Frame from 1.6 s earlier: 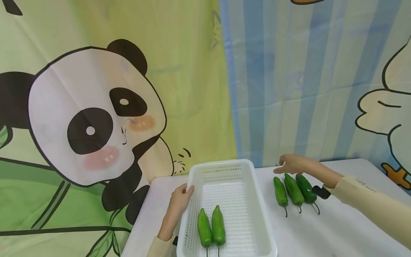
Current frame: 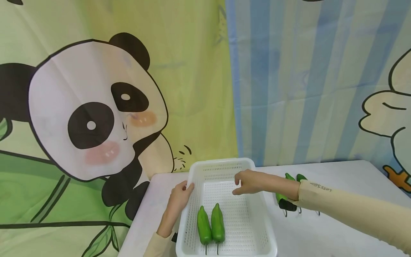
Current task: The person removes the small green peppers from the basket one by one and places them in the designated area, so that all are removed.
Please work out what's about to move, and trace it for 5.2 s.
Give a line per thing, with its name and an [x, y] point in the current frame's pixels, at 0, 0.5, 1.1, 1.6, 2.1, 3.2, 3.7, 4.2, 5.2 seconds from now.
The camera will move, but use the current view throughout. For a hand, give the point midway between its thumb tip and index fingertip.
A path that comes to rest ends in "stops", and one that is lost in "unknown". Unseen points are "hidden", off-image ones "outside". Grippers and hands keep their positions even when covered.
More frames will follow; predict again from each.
green pepper: [218, 224] [218, 224] [218, 224] [218, 224] [218, 224] [219, 222] [219, 215] [221, 207] [242, 192]
right hand: [235, 193] [230, 201] [220, 206] [218, 212] [215, 213] [211, 210] [215, 203] [216, 195] [237, 177]

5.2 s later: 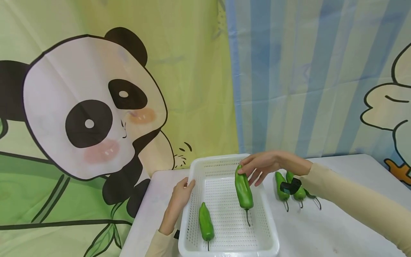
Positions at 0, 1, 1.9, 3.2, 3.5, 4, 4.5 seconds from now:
green pepper: [243, 189] [282, 187] [322, 186] [321, 184] stops
right hand: [238, 173] [276, 168] [316, 174] [313, 171] [313, 172] [307, 163] [292, 155]

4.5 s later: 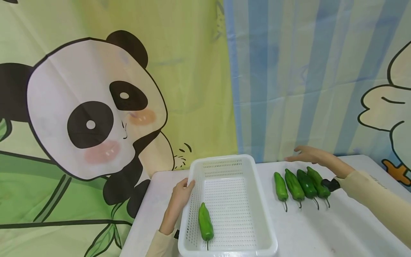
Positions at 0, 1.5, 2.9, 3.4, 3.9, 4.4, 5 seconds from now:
green pepper: [205, 222] [205, 222] [206, 222] [209, 223] [209, 219] [215, 204] [234, 190]
right hand: [291, 155] [224, 185] [202, 214] [201, 213] [203, 208] [212, 193] [230, 178]

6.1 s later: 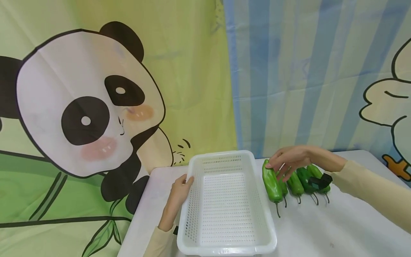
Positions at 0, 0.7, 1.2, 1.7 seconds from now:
green pepper: [272, 183] [310, 187] [345, 197] [347, 193]
right hand: [273, 168] [312, 172] [341, 183] [341, 180]

